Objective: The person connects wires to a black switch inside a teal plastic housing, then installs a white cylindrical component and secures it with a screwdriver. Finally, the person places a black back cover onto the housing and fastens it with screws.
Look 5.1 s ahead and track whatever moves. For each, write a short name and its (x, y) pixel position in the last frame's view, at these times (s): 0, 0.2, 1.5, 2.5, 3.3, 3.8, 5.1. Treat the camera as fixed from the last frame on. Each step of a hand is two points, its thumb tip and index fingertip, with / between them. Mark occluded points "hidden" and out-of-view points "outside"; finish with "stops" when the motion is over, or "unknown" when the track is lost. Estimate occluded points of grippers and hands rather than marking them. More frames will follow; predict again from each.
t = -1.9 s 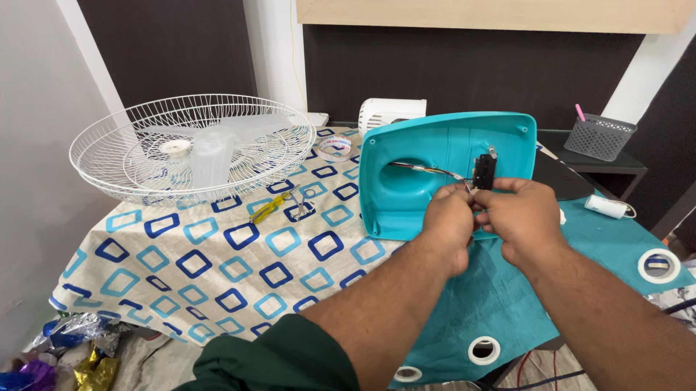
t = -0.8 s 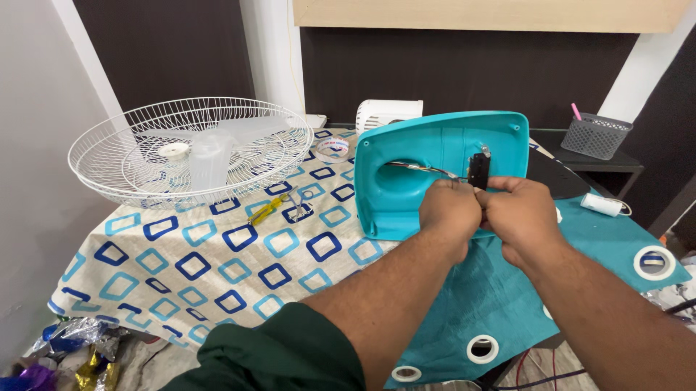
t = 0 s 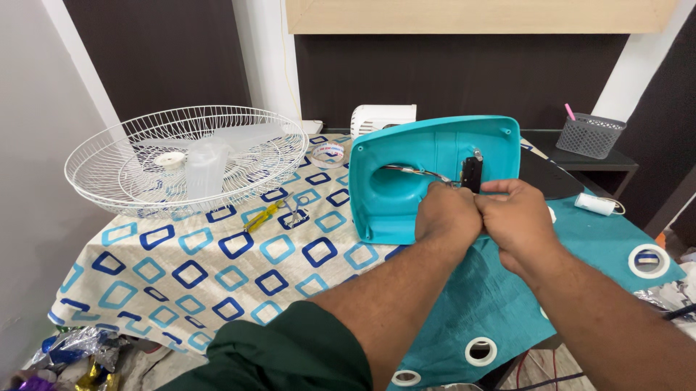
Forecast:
left hand: (463, 191)/(446, 198) (466, 193)/(450, 204) (453, 196)/(453, 203) (452, 194)/(459, 188) (453, 190)/(457, 196) (458, 191)/(466, 203) (456, 190)/(462, 197)

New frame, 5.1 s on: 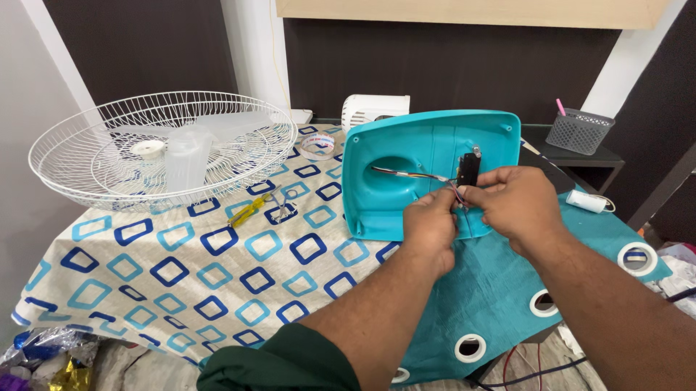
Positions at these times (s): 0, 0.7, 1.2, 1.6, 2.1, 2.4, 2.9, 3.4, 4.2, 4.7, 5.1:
left hand: (452, 187)/(458, 194) (449, 182)/(463, 185) (449, 186)/(463, 192) (451, 196)/(458, 195) (454, 202)/(456, 195) (451, 202)/(461, 197) (433, 232)/(439, 220) (348, 221)/(341, 210) (311, 188)/(318, 187) (392, 217)/(388, 214) (449, 227)/(450, 234)
right hand: (464, 191)/(469, 187) (464, 190)/(468, 185) (461, 192)/(467, 184) (462, 194)/(470, 191) (463, 195)/(471, 189) (459, 200)/(472, 189) (476, 223)/(475, 215) (457, 230)/(454, 232) (453, 233)/(439, 236) (449, 232)/(437, 235) (445, 242)/(431, 247)

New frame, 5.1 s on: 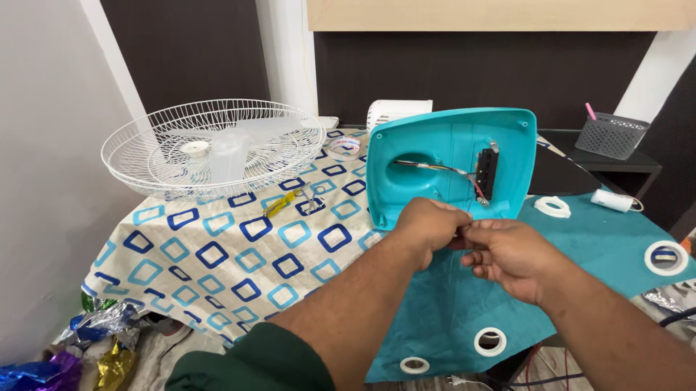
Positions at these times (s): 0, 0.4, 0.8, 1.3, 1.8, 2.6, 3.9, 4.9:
left hand: (472, 214)/(473, 222) (466, 209)/(465, 213) (460, 198)/(468, 210) (470, 212)/(463, 210) (468, 197)/(460, 198) (471, 198)/(459, 191) (480, 207)/(457, 196) (482, 210)/(466, 203)
right hand: (468, 230)/(455, 235) (469, 222)/(455, 232) (475, 218)/(460, 225) (481, 212)/(471, 221) (496, 213)/(490, 216) (482, 198)/(475, 209) (488, 197)/(480, 210) (523, 191)/(491, 221)

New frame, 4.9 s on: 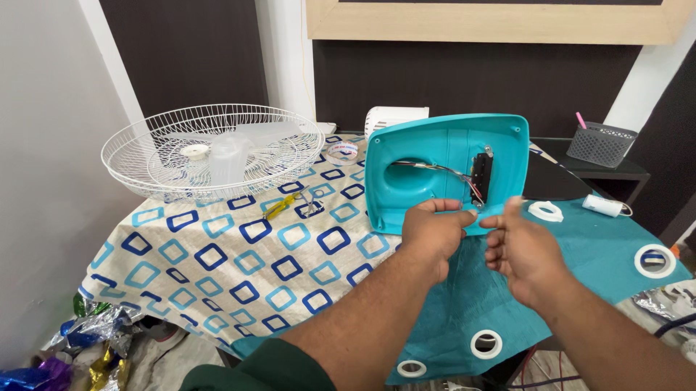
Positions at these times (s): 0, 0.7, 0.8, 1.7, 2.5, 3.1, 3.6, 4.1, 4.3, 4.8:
left hand: (475, 216)/(459, 209) (431, 198)/(419, 211) (393, 187)/(383, 198) (346, 162)/(356, 182) stops
right hand: (514, 198)/(483, 227) (484, 203)/(478, 203) (477, 203)/(470, 201) (471, 202)/(472, 207) (473, 201)/(474, 207) (472, 199)/(472, 202) (475, 199)/(477, 202) (471, 203)/(474, 206) (471, 203)/(486, 200) (475, 200)/(496, 192)

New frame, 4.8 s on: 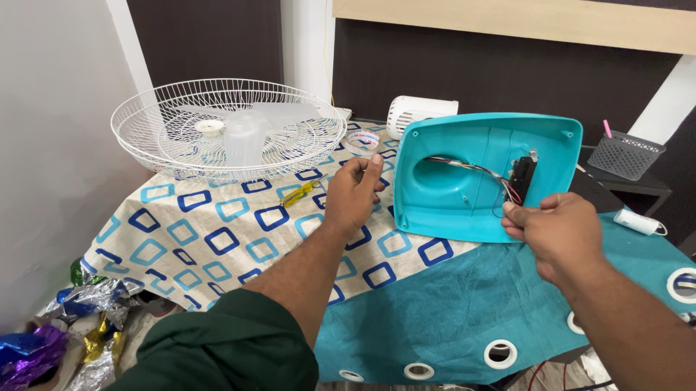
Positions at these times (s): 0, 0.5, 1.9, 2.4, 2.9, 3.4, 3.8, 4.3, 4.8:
left hand: (378, 156)/(379, 173) (412, 174)/(405, 180) (480, 180)/(502, 206) (484, 175)/(510, 208) (486, 174)/(509, 215) (483, 177)/(499, 208) (483, 180)/(493, 225) (447, 224)/(440, 236) (352, 204)/(341, 207)
right hand: (512, 205)/(537, 199) (511, 207)/(537, 205) (517, 208)/(541, 209) (515, 208)/(541, 208) (511, 209)/(543, 207) (507, 209)/(541, 208) (509, 221)/(527, 220) (506, 226)/(504, 255) (500, 241)/(506, 265)

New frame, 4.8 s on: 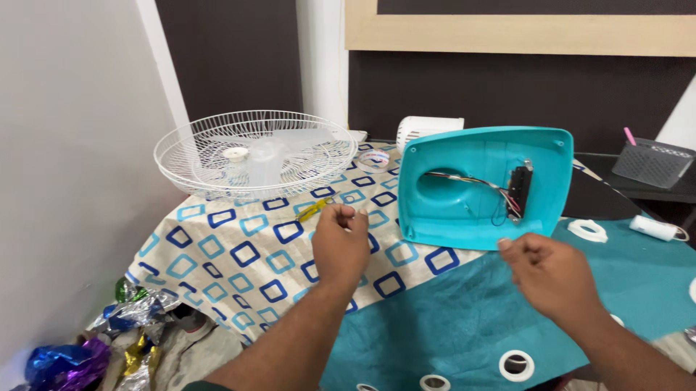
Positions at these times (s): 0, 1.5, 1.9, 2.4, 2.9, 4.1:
white cylindrical capacitor: (654, 228) (649, 226) (675, 222) (478, 262) (429, 251) (447, 252)
left hand: (363, 213)/(353, 216) (397, 192)/(390, 192) (396, 193)/(388, 191) (368, 212)/(361, 213) (412, 265)/(418, 271) (413, 235)/(419, 238)
right hand: (502, 245)/(511, 268) (634, 219)/(658, 223) (647, 211)/(672, 224) (463, 268)/(468, 263) (438, 240)/(419, 247) (457, 254)/(451, 253)

